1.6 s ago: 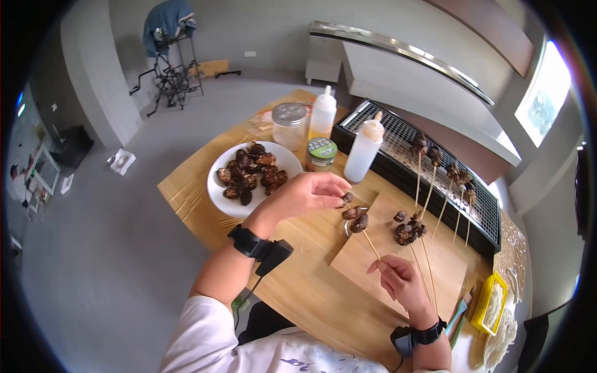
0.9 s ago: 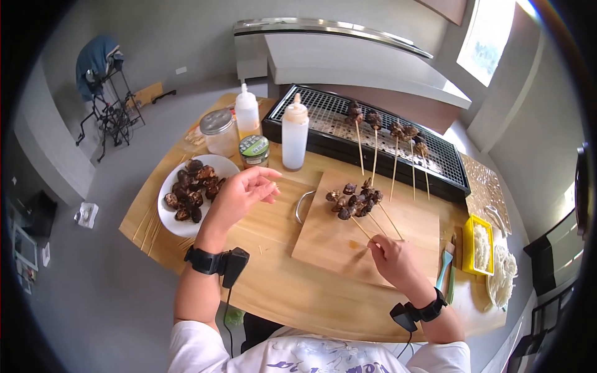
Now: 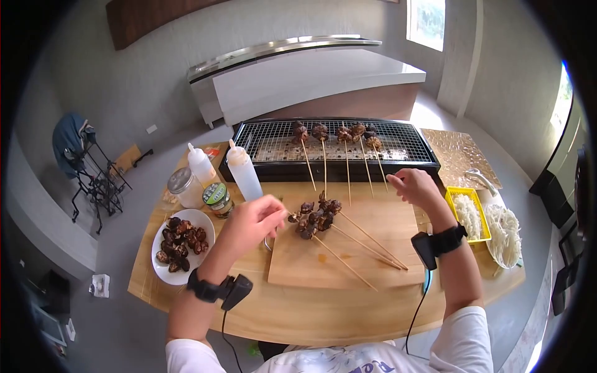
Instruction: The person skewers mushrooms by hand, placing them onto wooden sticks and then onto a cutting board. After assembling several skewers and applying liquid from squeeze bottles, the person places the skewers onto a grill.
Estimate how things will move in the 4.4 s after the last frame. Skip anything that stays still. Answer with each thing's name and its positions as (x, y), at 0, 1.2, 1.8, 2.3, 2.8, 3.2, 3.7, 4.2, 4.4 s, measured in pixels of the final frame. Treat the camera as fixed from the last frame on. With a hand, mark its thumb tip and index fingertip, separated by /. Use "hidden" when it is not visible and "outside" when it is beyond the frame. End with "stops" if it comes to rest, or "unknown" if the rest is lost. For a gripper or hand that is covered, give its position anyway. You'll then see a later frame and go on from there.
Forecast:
bunch of mushroom skewers: (341, 145) (341, 144) (339, 143) (335, 141) (375, 108) (382, 112) (381, 136) stops
left hand: (282, 210)/(281, 213) (332, 175)/(326, 184) (324, 163)/(322, 167) (326, 173)/(323, 178) (282, 269)/(286, 271) (249, 287)/(255, 288) unknown
right hand: (389, 177)/(398, 181) (341, 164)/(329, 166) (337, 167)/(325, 169) (339, 165)/(328, 165) (375, 143)/(368, 145) (406, 144)/(406, 141) (399, 166)/(401, 156) (388, 167)/(395, 149) (394, 156)/(395, 151)

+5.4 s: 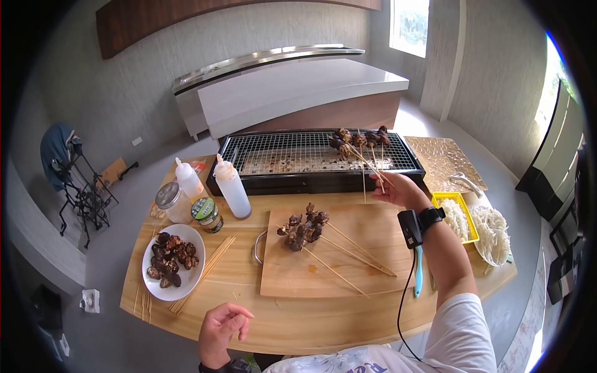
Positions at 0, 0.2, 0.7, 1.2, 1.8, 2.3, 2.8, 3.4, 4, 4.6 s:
right hand: (381, 171)/(373, 178) (383, 173)/(379, 181) (396, 182)/(395, 187) (371, 178)/(380, 183) (388, 166)/(391, 170) (383, 176)/(388, 171) (380, 170)/(384, 167) (378, 170)/(381, 167) (356, 173)/(349, 177) (334, 172)/(331, 179)

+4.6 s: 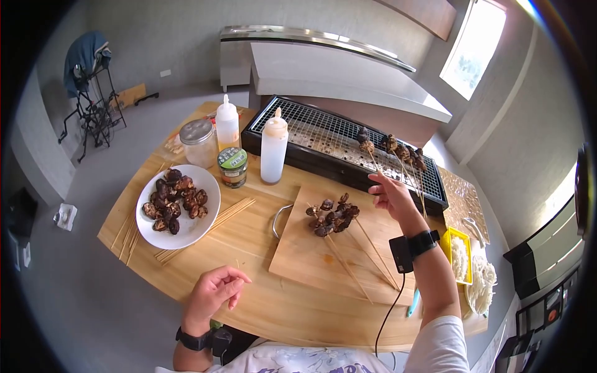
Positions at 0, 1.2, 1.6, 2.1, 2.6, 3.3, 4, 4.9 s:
wooden skewer: hidden hidden hidden hidden hidden hidden (223, 222) (261, 230)
left hand: (241, 281)/(246, 282) (243, 283)/(249, 284) (243, 283)/(248, 284) (243, 284)/(249, 285) (237, 279)/(240, 276) (178, 268)/(172, 265) (195, 286)/(192, 286) (168, 242)/(164, 223)
right hand: (380, 173)/(371, 178) (374, 175)/(367, 178) (373, 179)/(364, 186) (373, 182)/(363, 187) (375, 181)/(365, 194) (305, 309)/(293, 304) (275, 302)/(264, 306) (282, 283)/(272, 296)

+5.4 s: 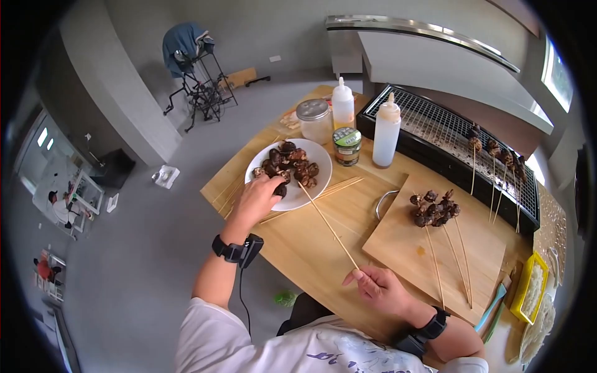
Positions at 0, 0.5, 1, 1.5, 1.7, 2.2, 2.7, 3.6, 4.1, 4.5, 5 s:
brown mushroom: hidden (275, 178) (282, 180) (297, 188) (296, 189) (300, 199) (312, 211) (310, 212) stops
brown mushroom: (281, 190) (281, 190) (281, 190) (281, 190) (281, 190) (281, 190) (281, 190) (271, 184) (282, 189) (288, 192) (296, 201)
left hand: (277, 196)/(280, 181) (278, 197)/(276, 182) (277, 182)/(278, 173) (291, 193)/(293, 181) (290, 196)/(290, 182) (296, 208)/(296, 195) (308, 221)/(307, 207) (268, 190)/(267, 185) (276, 193)/(276, 185) (282, 196)/(282, 188) (287, 208)/(290, 198)

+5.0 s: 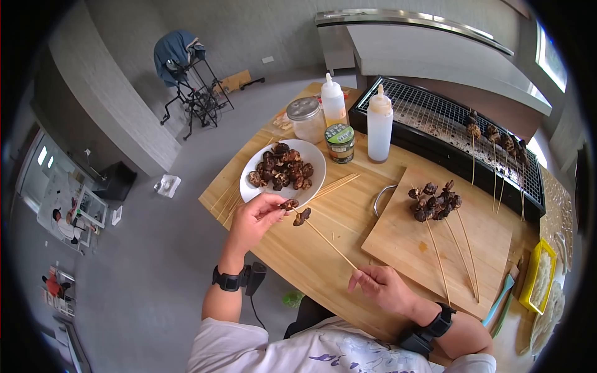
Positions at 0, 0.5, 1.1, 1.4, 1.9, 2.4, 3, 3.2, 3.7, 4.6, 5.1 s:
brown mushroom: hidden hidden (276, 184) (278, 184) (276, 187) (276, 191) (285, 195) (283, 195) (284, 195) (288, 200) (294, 202)
left hand: (281, 211)/(283, 202) (290, 218)/(290, 207) (272, 191)/(276, 174) (276, 193)/(276, 178) (277, 196)/(273, 184) (277, 196)/(274, 187) (284, 204)/(282, 190) (284, 204)/(281, 189) (283, 204)/(282, 190) (288, 209)/(283, 196) (287, 212)/(286, 195)

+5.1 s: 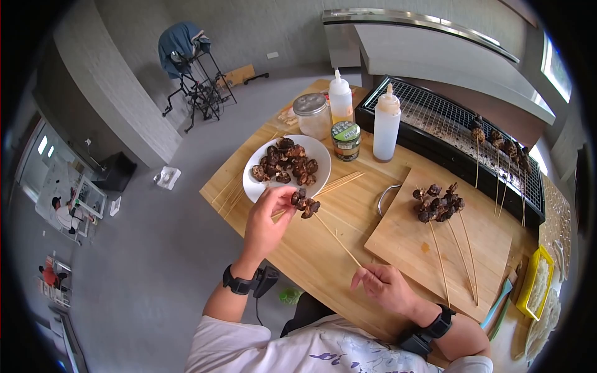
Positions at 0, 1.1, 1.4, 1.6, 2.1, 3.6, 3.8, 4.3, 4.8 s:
wooden skewer: (331, 231) (349, 216) (347, 216) (347, 216) (345, 218) (331, 222) stops
brown mushroom: (312, 210) (333, 190) (332, 191) (331, 191) (328, 194) (315, 204) stops
brown mushroom: (305, 204) (328, 184) (327, 185) (326, 184) (323, 187) (309, 197) stops
brown mushroom: (298, 198) (325, 174) (323, 176) (321, 176) (318, 179) (303, 189) stops
brown mushroom: hidden (300, 175) (310, 174) (310, 175) (308, 176) (294, 182) (295, 183) (297, 188) (301, 187)
left hand: (292, 207)/(291, 190) (297, 184)/(296, 176) (309, 187)/(304, 178) (309, 188)/(304, 179) (304, 186)/(303, 177) (289, 185)/(290, 175) (289, 188)/(291, 176) (292, 192)/(291, 180) (287, 190)/(291, 173)
right hand: (361, 272)/(355, 287) (370, 259)/(359, 278) (370, 259)/(359, 277) (370, 258)/(358, 277) (369, 259)/(358, 279) (364, 266)/(355, 287) (364, 266)/(355, 287) (363, 268)/(356, 287) (361, 272)/(356, 288)

